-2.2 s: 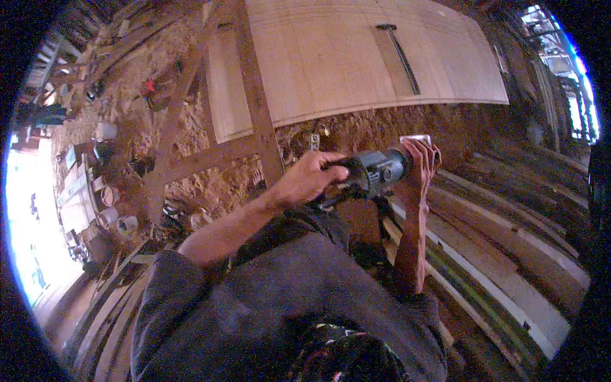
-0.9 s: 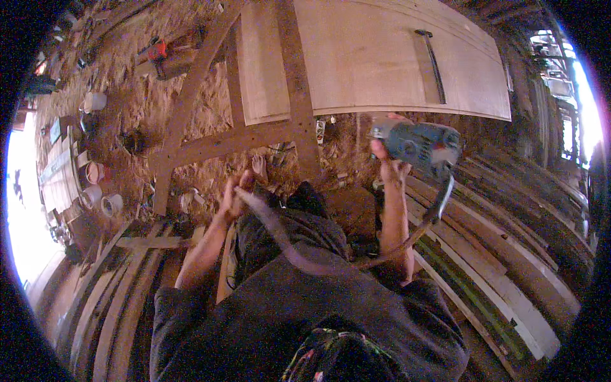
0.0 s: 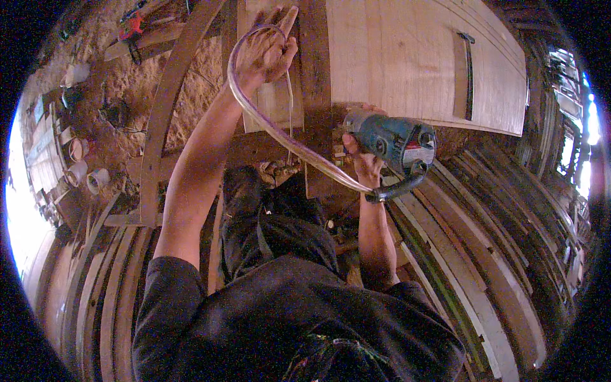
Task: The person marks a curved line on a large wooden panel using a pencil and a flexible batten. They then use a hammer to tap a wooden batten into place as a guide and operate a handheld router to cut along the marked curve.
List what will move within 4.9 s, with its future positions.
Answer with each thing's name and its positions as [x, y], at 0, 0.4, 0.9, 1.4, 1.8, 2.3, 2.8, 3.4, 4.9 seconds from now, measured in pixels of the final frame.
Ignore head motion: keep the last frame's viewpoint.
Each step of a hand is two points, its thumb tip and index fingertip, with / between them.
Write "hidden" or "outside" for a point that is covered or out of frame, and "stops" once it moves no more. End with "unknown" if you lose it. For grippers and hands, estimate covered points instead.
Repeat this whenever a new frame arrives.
blue handheld router with power cord: [391, 141] [391, 136] [389, 140] [389, 112] [386, 62] outside outside outside outside
left hand: [292, 39]/[294, 8] [287, 42]/[291, 12] [286, 43]/[290, 17] [286, 45]/[291, 18] [274, 42]/[283, 15] [274, 55]/[281, 34] [283, 51]/[288, 19] [289, 46]/[289, 14] [295, 50]/[288, 15]
right hand: [343, 135]/[372, 108] [340, 132]/[369, 103] [337, 131]/[368, 108] [330, 113]/[357, 88] [326, 62]/[353, 43] outside outside outside outside

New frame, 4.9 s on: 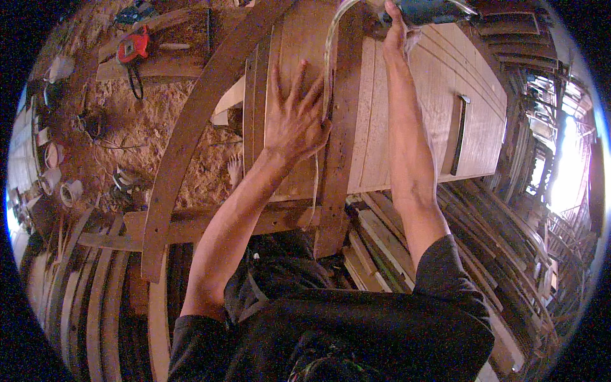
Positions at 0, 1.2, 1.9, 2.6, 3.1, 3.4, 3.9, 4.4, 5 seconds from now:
blue handheld router with power cord: [428, 11] [393, 214] [398, 204] [409, 173] [423, 132] [433, 107] [437, 62] [438, 35] [442, 22]
left hand: [331, 119]/[331, 81] [299, 100]/[319, 72] [287, 97]/[308, 60] [315, 119]/[321, 87] [292, 121]/[298, 107] [319, 114]/[334, 97] [312, 123]/[320, 101] [330, 124]/[334, 94] [340, 118]/[339, 91]
right hand: [391, 5]/[409, 1] [349, 205]/[381, 174] [352, 195]/[376, 168] [361, 167]/[382, 143] [376, 126]/[395, 108] [388, 100]/[408, 84] [390, 62]/[409, 49] [393, 33]/[410, 22] [392, 16]/[409, 7]

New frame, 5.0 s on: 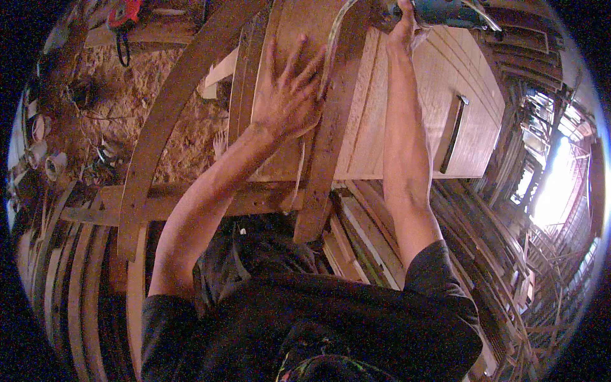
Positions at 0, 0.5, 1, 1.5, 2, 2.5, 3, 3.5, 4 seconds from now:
blue handheld router with power cord: [444, 12] [446, 7] [444, 8] [457, 56] [408, 211] [383, 210] [395, 208] [400, 197] [412, 155]
left hand: [326, 90]/[328, 65] [325, 97]/[327, 66] [324, 103]/[328, 68] [322, 101]/[332, 60] [308, 85]/[319, 53] [309, 78]/[318, 45] [315, 81]/[322, 47] [314, 90]/[319, 57] [313, 97]/[320, 65]
right hand: outside outside outside [420, 38]/[433, 33] [358, 180]/[392, 167] [338, 193]/[374, 171] [347, 197]/[372, 166] [360, 186]/[387, 158] [364, 144]/[387, 122]

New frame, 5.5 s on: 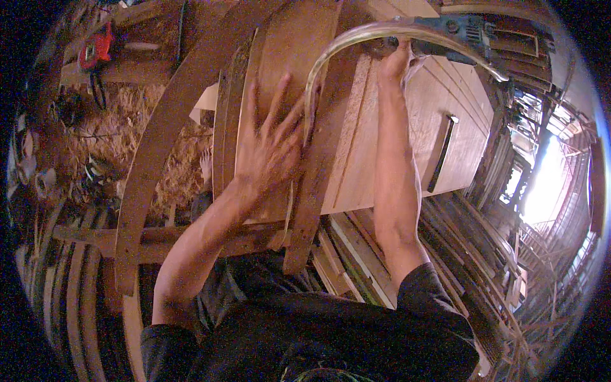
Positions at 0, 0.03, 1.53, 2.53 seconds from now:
blue handheld router with power cord: [444, 38] [443, 39] [446, 97] [374, 240]
left hand: [300, 138]/[313, 101] [301, 138]/[313, 101] [294, 131]/[304, 99] [301, 119]/[312, 82]
right hand: [399, 27]/[398, 22] [399, 25]/[398, 21] [392, 76]/[402, 62] [330, 228]/[364, 198]

